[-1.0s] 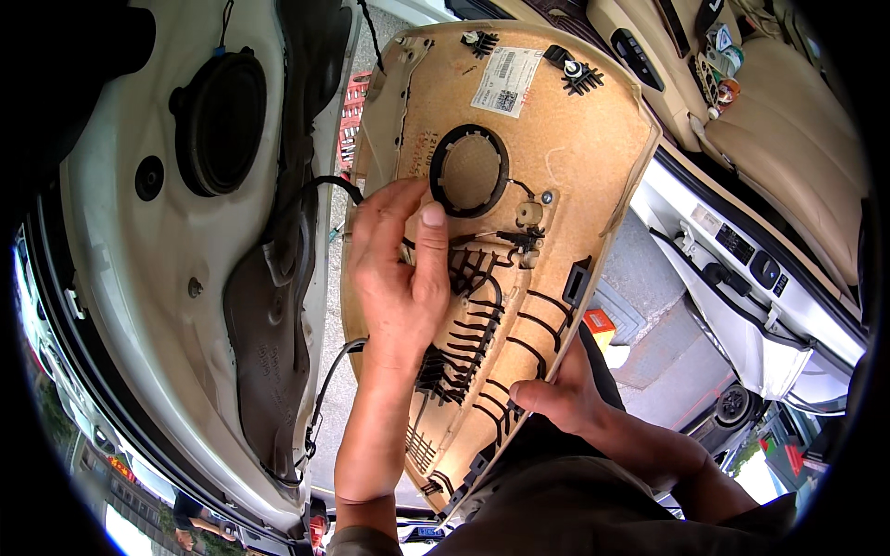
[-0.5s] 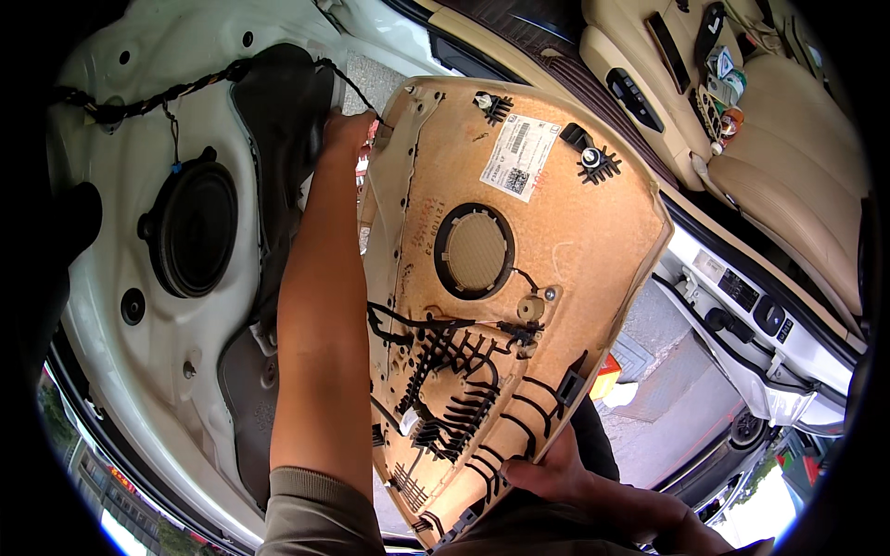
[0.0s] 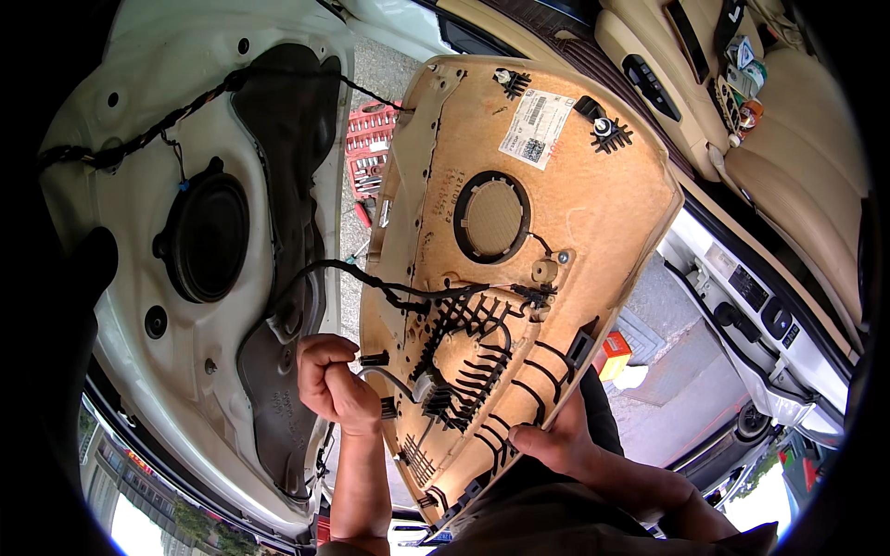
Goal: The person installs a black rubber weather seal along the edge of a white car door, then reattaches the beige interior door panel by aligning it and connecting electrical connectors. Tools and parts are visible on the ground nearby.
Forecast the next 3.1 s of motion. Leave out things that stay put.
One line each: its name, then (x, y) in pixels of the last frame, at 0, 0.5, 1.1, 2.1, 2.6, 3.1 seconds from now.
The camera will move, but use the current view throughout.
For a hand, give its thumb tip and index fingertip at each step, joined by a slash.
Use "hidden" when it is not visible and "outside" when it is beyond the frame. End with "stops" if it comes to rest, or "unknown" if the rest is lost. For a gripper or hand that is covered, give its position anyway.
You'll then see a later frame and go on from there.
black wiring harness cable: (350, 83) (350, 83) (348, 55) (345, 168) (379, 136) (333, 166)
left hand: (339, 345)/(352, 340) (382, 105)/(375, 107) (378, 100)/(380, 96) (405, 225)/(403, 216) (399, 209)/(395, 185) (410, 299)/(403, 283)
right hand: (514, 431)/(529, 349) (518, 443)/(527, 381) (514, 447)/(523, 388) (528, 439)/(541, 378) (521, 432)/(537, 354) (521, 429)/(540, 340)

